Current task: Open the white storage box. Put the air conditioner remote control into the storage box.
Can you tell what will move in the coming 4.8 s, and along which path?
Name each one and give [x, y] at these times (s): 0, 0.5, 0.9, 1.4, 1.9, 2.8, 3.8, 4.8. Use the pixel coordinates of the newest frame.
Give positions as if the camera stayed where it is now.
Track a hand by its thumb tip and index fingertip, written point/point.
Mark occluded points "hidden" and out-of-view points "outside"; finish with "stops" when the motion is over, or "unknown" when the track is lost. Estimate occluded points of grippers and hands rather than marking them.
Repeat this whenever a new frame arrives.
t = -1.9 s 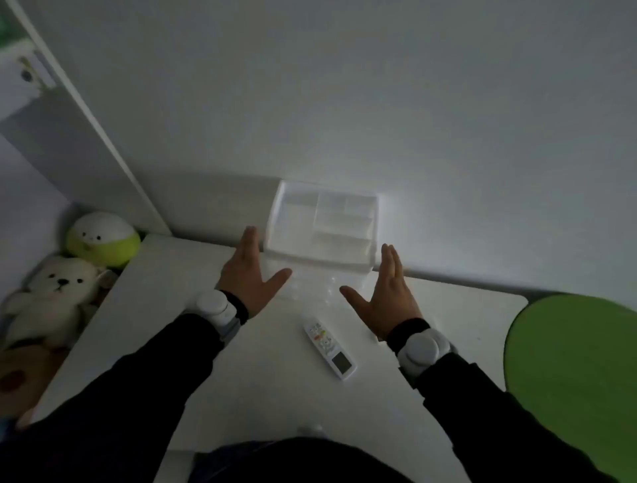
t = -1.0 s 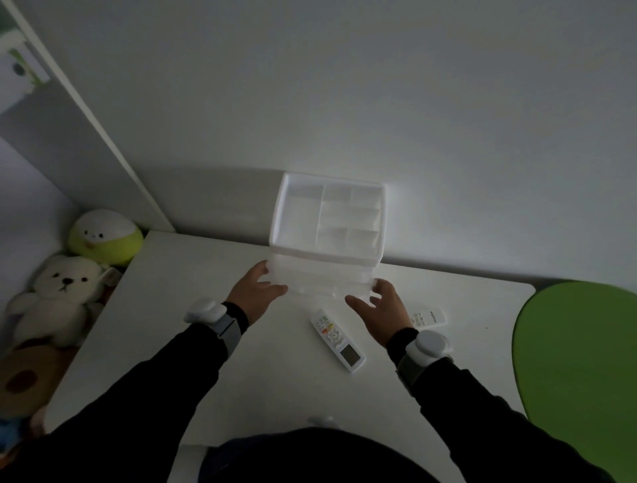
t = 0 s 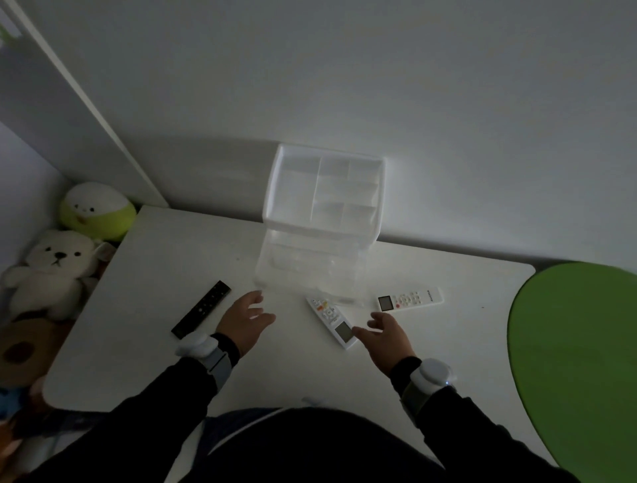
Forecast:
white air conditioner remote with colorful buttons: [332, 320] [335, 320] [331, 315] [323, 339] [322, 324] [311, 274] stops
clear plastic drawer: [312, 266] [312, 266] [312, 266] [312, 266] [312, 266] [312, 266] [312, 266] [315, 245]
left hand: [273, 317]/[263, 297] [314, 312]/[303, 288] [321, 310]/[317, 307] [295, 343]/[288, 330] [273, 331]/[274, 311] [255, 283]/[248, 260] [256, 296]/[250, 277] [274, 247]/[279, 245]
right hand: [352, 331]/[370, 318] [344, 334]/[362, 334] [340, 331]/[355, 329] [354, 350]/[354, 342] [368, 328]/[366, 321] [348, 274]/[342, 266] [367, 307]/[371, 297] [360, 255]/[361, 272]

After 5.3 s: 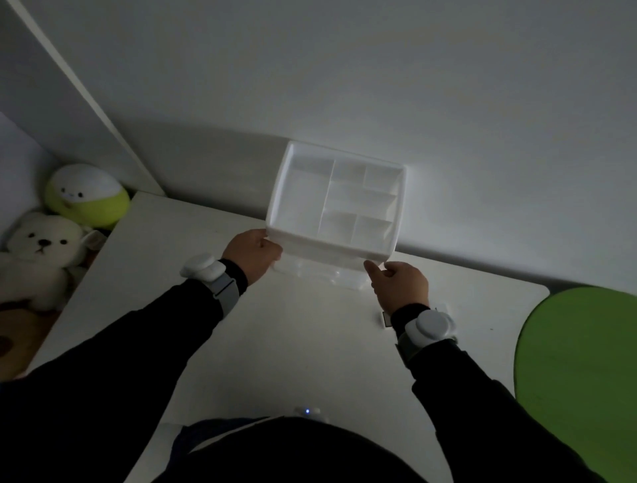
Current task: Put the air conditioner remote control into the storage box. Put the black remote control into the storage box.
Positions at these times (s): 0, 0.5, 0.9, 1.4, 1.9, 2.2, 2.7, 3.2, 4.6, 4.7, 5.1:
black remote control: [198, 339] [198, 339] [198, 339] [198, 339] [198, 339] [198, 339] [99, 311] [129, 301] [300, 302] [301, 302] [304, 297]
clear plastic drawer: [321, 271] [321, 271] [319, 278] [316, 276] [316, 276] [316, 276] [316, 276] [316, 276] [312, 284] stops
left hand: [280, 248]/[281, 251] [286, 274]/[285, 250] [281, 297]/[271, 268] [272, 328]/[261, 292] [239, 346]/[227, 323] [189, 355]/[174, 348] [172, 338]/[173, 338] [154, 305]/[142, 301] [258, 304]/[256, 289] stops
right hand: [369, 259]/[381, 267] [349, 291]/[359, 280] [349, 317]/[371, 298] [344, 344]/[365, 324] [299, 355]/[314, 341] [225, 343]/[243, 323] [192, 309]/[208, 297] [213, 282]/[213, 276] [332, 299]/[339, 313] [329, 298]/[337, 308] [368, 297]/[364, 302]

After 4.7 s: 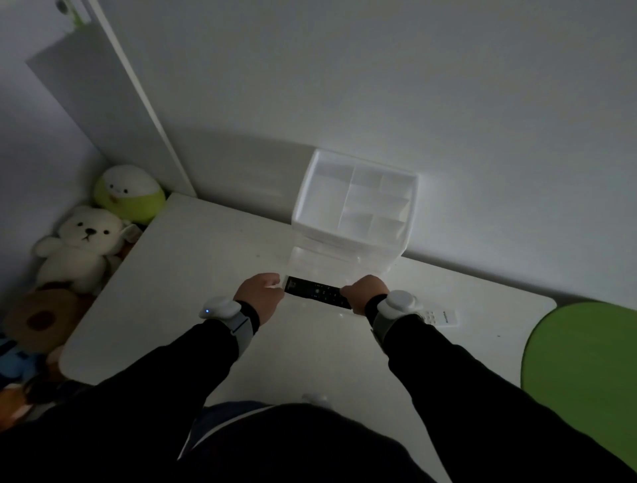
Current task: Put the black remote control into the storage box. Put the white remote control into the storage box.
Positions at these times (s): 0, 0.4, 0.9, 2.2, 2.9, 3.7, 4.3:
clear plastic drawer: [328, 280] [331, 282] [330, 282] [337, 262] stops
clear plastic drawer: hidden hidden hidden [335, 270] [333, 277] [327, 295] [328, 290]
left hand: [280, 291]/[278, 279] [279, 292]/[276, 282] [284, 295]/[284, 283] [300, 253]/[299, 259] [308, 272]/[296, 257] [296, 316]/[276, 301] [385, 352]/[372, 337]
right hand: [345, 291]/[352, 298] [381, 290]/[376, 296] [370, 320]/[371, 310] [377, 280]/[377, 286] [357, 292]/[365, 283] [354, 336]/[371, 321] [410, 349]/[415, 345]

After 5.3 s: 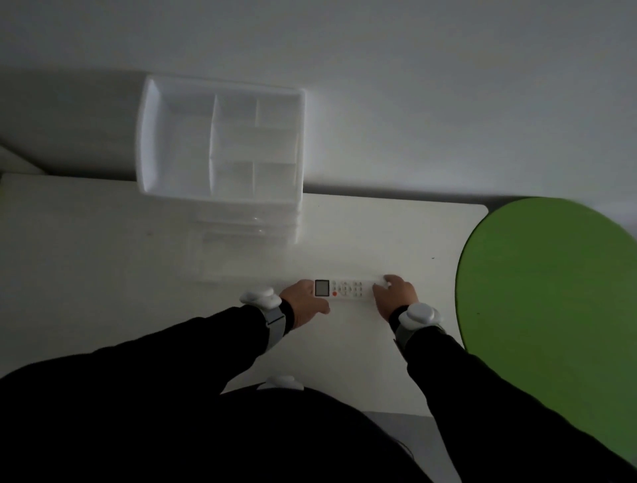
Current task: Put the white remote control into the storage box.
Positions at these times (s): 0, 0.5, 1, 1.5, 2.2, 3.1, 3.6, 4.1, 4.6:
slim white remote with orange button: [347, 289] [295, 346] [263, 363] [246, 334] [194, 293] [164, 293] [157, 273] [157, 273] hidden
clear plastic drawer: [244, 258] [244, 258] [244, 258] [244, 258] [246, 260] [239, 260] [248, 258] [250, 241] [249, 235]
left hand: [334, 311]/[324, 301] [268, 340]/[276, 333] [256, 305]/[261, 303] [254, 322]/[258, 310] [188, 288]/[185, 272] [185, 286]/[184, 278] [199, 286]/[189, 270] [198, 252]/[187, 238] [202, 236]/[200, 227]
right hand: [375, 286]/[385, 279] [327, 310]/[328, 325] [269, 310]/[270, 320] [293, 260]/[290, 269] [276, 262]/[272, 251] [258, 263]/[262, 274] [292, 290]/[297, 279] [284, 258]/[296, 247] [286, 241]/[287, 252]

